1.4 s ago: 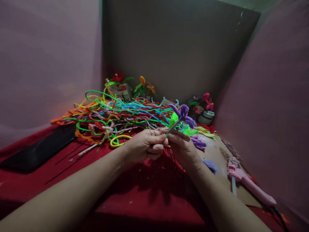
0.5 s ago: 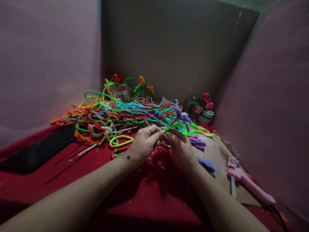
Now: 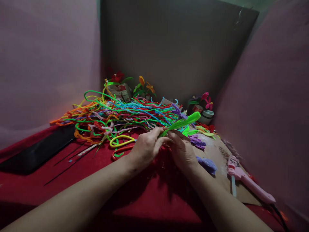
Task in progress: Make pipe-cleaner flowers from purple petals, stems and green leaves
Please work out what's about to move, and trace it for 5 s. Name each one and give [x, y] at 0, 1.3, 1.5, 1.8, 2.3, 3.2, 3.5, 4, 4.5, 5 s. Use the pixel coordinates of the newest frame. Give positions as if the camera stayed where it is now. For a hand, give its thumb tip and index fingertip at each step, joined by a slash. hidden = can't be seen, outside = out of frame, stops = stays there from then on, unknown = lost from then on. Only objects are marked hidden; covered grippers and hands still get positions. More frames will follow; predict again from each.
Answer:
purple pipe-cleaner flower with green leaf: [178, 121] [180, 121] [180, 121] [179, 121] [179, 118] [180, 119] [179, 121] [182, 125] [180, 124] [179, 120]
left hand: [167, 137]/[167, 139] [167, 137]/[171, 137] [168, 137]/[170, 140] [166, 135]/[168, 139] [165, 135]/[168, 133] [168, 133]/[166, 138] [166, 137]/[168, 137] [163, 138]/[165, 138] [165, 134]/[161, 141] [165, 137]/[166, 141]
right hand: [169, 133]/[165, 132] [168, 138]/[166, 131] [168, 136]/[166, 132] [168, 134]/[164, 132] [167, 135]/[165, 129] [169, 135]/[163, 133] [168, 136]/[167, 141] [169, 134]/[164, 135] [166, 135]/[164, 138] [168, 134]/[163, 132]

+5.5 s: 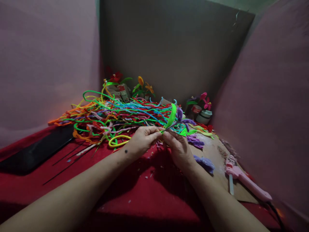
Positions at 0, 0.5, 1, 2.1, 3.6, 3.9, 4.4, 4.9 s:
left hand: [164, 134]/[162, 140] [163, 135]/[165, 139] [162, 138]/[164, 133] [166, 137]/[168, 138] [166, 136]/[164, 144] [164, 139]/[162, 141] [159, 139]/[162, 136] [162, 135]/[165, 138]

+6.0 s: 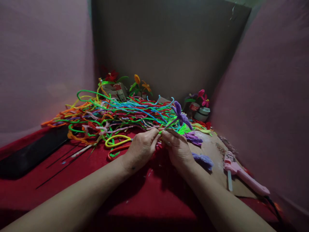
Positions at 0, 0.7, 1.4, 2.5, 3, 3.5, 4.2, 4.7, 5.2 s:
purple pipe-cleaner flower with green leaf: [175, 119] [175, 117] [175, 123] [166, 122] [168, 125] [168, 124] [172, 123] [181, 123] [182, 124]
left hand: [160, 136]/[165, 135] [164, 133]/[161, 139] [157, 138]/[160, 141] [159, 121]/[154, 102] [165, 125]/[168, 126] [166, 128]/[170, 125] [160, 123]/[171, 110] [168, 136]/[166, 134] [162, 134]/[164, 136]
right hand: [164, 133]/[161, 130] [164, 133]/[161, 135] [164, 132]/[161, 135] [158, 136]/[152, 137] [160, 137]/[162, 143] [161, 135]/[164, 146] [164, 131]/[158, 135] [172, 127]/[165, 129] [168, 130]/[163, 133]

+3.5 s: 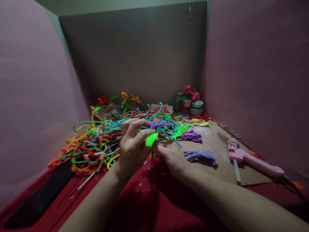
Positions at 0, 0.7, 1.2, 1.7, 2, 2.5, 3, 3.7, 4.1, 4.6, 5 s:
purple pipe-cleaner flower with green leaf: [155, 133] [160, 130] [170, 127] [171, 127] [165, 123] [161, 122] [162, 121] [166, 123] [166, 121] [167, 122] [168, 125]
left hand: [154, 137]/[156, 134] [147, 135]/[151, 120] [160, 144]/[160, 142] [156, 143]/[159, 143] [157, 141]/[160, 142] [157, 138]/[154, 142] [155, 142]/[157, 139] [156, 141]/[157, 145] [156, 138]/[155, 142] [158, 141]/[158, 147] [152, 144]/[157, 145]
right hand: [152, 145]/[157, 156] [154, 141]/[150, 146] [161, 134]/[156, 137] [159, 138]/[155, 142] [158, 137]/[153, 140] [158, 139]/[154, 137] [157, 139]/[153, 137] unknown

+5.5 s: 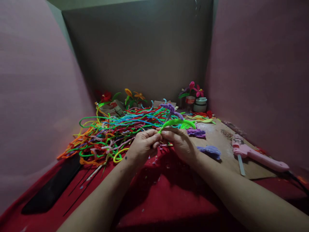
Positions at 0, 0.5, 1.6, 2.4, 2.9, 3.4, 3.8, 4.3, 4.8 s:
left hand: [162, 134]/[160, 141] [160, 137]/[162, 141] [164, 134]/[161, 142] [163, 139]/[162, 142] [163, 133]/[161, 142] [163, 135]/[164, 141] [157, 139]/[161, 140] [162, 134]/[159, 141] [163, 136]/[164, 142]
right hand: [163, 133]/[162, 138] [163, 133]/[159, 129] [162, 133]/[161, 137] [163, 133]/[163, 133] [163, 132]/[160, 137] [163, 132]/[160, 134] [161, 133]/[160, 140] [163, 133]/[162, 142] [164, 132]/[160, 134]

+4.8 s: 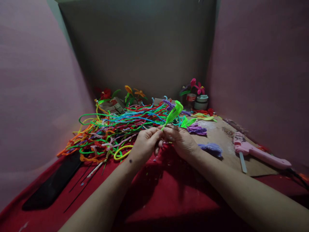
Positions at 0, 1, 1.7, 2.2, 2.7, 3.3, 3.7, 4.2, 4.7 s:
purple pipe-cleaner flower with green leaf: [172, 114] [171, 112] [170, 112] [170, 111] [169, 115] [163, 120] [155, 125] [152, 132] [169, 119]
left hand: [165, 133]/[165, 139] [164, 132]/[166, 138] [163, 131]/[163, 137] [161, 131]/[163, 137] [157, 124]/[164, 133] [158, 128]/[159, 132] [150, 133]/[152, 133] [155, 143]/[152, 140] [155, 134]/[153, 134]
right hand: [165, 129]/[162, 131] [165, 129]/[161, 131] [164, 129]/[157, 131] [165, 129]/[159, 130] [164, 129]/[160, 134] [158, 134]/[158, 145] [152, 148]/[146, 146] [149, 156]/[148, 157] [160, 132]/[158, 134]

